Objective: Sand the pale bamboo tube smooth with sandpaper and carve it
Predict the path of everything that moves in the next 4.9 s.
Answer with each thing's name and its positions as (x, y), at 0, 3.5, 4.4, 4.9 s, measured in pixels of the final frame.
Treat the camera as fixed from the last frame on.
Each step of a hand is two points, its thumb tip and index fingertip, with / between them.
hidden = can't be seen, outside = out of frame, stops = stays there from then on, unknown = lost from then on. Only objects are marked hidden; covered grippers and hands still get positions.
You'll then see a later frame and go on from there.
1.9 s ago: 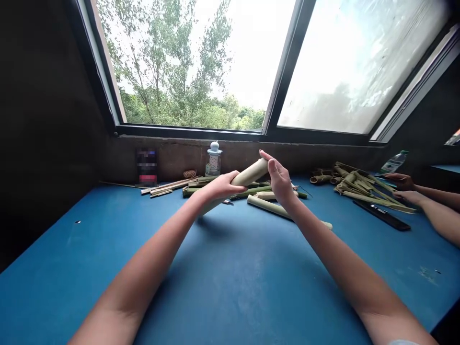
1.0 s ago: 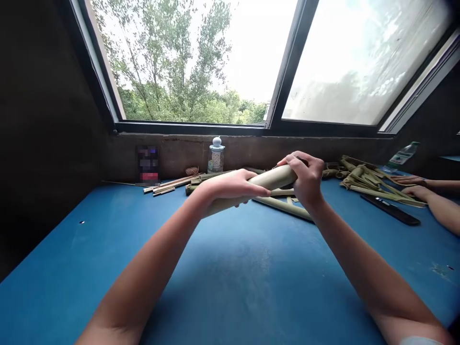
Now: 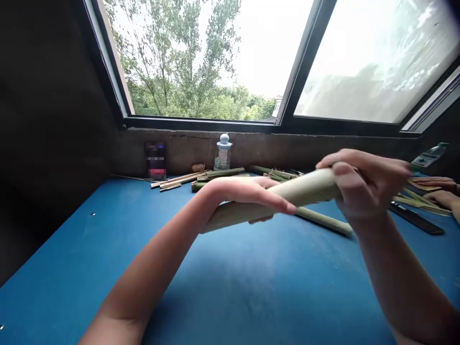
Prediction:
pale bamboo tube: (272, 200) (238, 220) (230, 237) (237, 241)
piece of sandpaper: hidden (247, 216) (260, 232) (258, 228)
left hand: (294, 213)/(281, 205) (214, 264)/(219, 247) (211, 257)/(212, 236) (212, 263)/(199, 256)
right hand: (324, 166)/(312, 174) (246, 225)/(239, 210) (253, 242)/(246, 217) (270, 208)/(268, 196)

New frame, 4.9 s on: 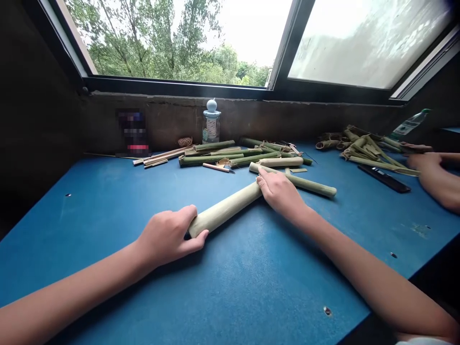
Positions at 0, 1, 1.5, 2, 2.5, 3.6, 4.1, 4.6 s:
pale bamboo tube: (227, 208) (222, 208) (222, 211) (229, 211) (228, 212) (226, 206) (198, 178) (221, 211)
piece of sandpaper: (247, 194) (244, 185) (241, 185) (226, 200) (235, 195) (233, 198) (245, 169) (242, 173)
left hand: (202, 230)/(189, 225) (200, 229)/(192, 225) (202, 235)/(194, 227) (204, 242)/(195, 231) (203, 238)/(195, 231) (204, 236)/(195, 228) (173, 189)/(158, 186) (182, 206)/(183, 195)
right hand: (260, 175)/(258, 164) (244, 206)/(233, 186) (243, 195)/(234, 183) (227, 215)/(212, 203) (228, 209)/(216, 202) (229, 212)/(213, 200) (251, 177)/(242, 168) unknown

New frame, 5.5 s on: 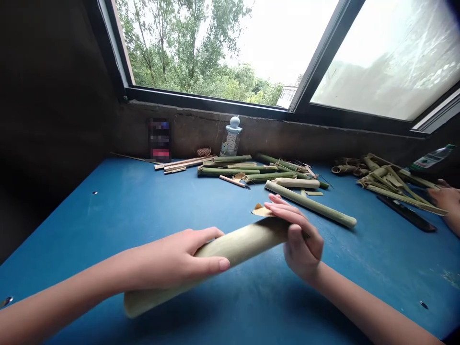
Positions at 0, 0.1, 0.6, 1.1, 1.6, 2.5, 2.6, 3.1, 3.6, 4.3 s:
pale bamboo tube: (219, 258) (218, 243) (208, 235) (181, 263) (197, 266) (189, 281) (186, 280) (189, 279) (216, 271) (218, 274)
piece of sandpaper: (270, 212) (272, 208) (280, 192) (238, 218) (239, 218) (280, 211) stops
wooden-handled carving knife: (234, 182) (234, 182) (234, 182) (234, 182) (234, 182) (231, 182) (230, 182) (269, 199) (268, 258) (264, 270)
left hand: (229, 257)/(224, 246) (219, 252)/(219, 233) (211, 246)/(210, 225) (210, 250)/(215, 230) (210, 268)/(215, 243) (218, 280)/(232, 278) (217, 281)/(232, 278) (211, 266)/(222, 252) (226, 301)/(228, 305) (243, 324)/(220, 337)
right hand: (291, 222)/(271, 208) (292, 225)/(275, 209) (291, 185)/(275, 181) (241, 232)/(229, 215) (239, 241)/(222, 225) (231, 185)/(233, 183) (228, 183)/(231, 183) (266, 197)/(261, 191) (255, 263)/(245, 255) (251, 272)/(249, 275)

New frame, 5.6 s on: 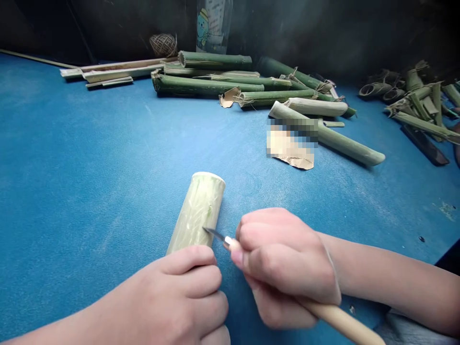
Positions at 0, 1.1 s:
left hand: (233, 329)/outside (238, 339)/outside

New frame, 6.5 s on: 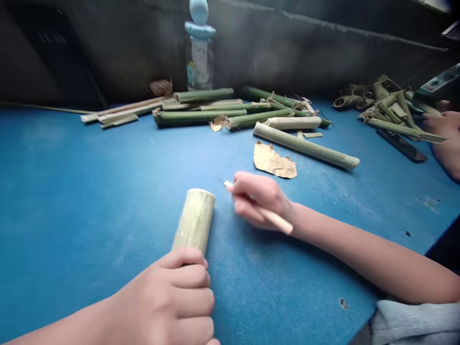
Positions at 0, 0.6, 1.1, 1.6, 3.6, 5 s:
piece of sandpaper: (274, 161) (268, 158) (269, 151) (230, 151) (126, 312) (167, 282)
wooden-handled carving knife: (257, 206) (206, 147) stops
right hand: (237, 202)/(241, 211) (254, 167)/(253, 143) (263, 161)/(253, 162) (241, 167)/(224, 157) (181, 297)/(135, 305) (178, 283)/(159, 281)

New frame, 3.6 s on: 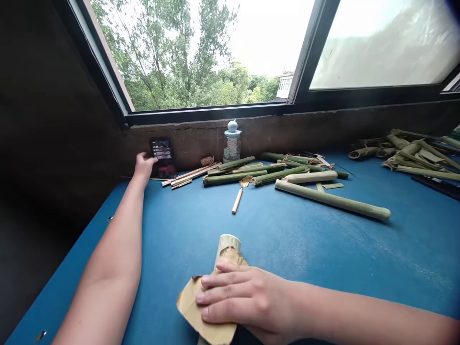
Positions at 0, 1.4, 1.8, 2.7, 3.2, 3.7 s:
pale bamboo tube: (219, 297) (219, 297) (242, 324) (226, 306) (222, 289) (214, 290)
piece of sandpaper: (210, 299) (228, 289) (249, 208) (231, 259) (233, 225) (274, 186)
left hand: (158, 156)/(153, 152) (124, 121)/(130, 126) outside outside outside outside
right hand: (234, 309)/(206, 308) (231, 299)/(217, 299) (258, 206)/(241, 201) (244, 266)/(223, 270) (242, 256)/(218, 257) (275, 195)/(266, 189)

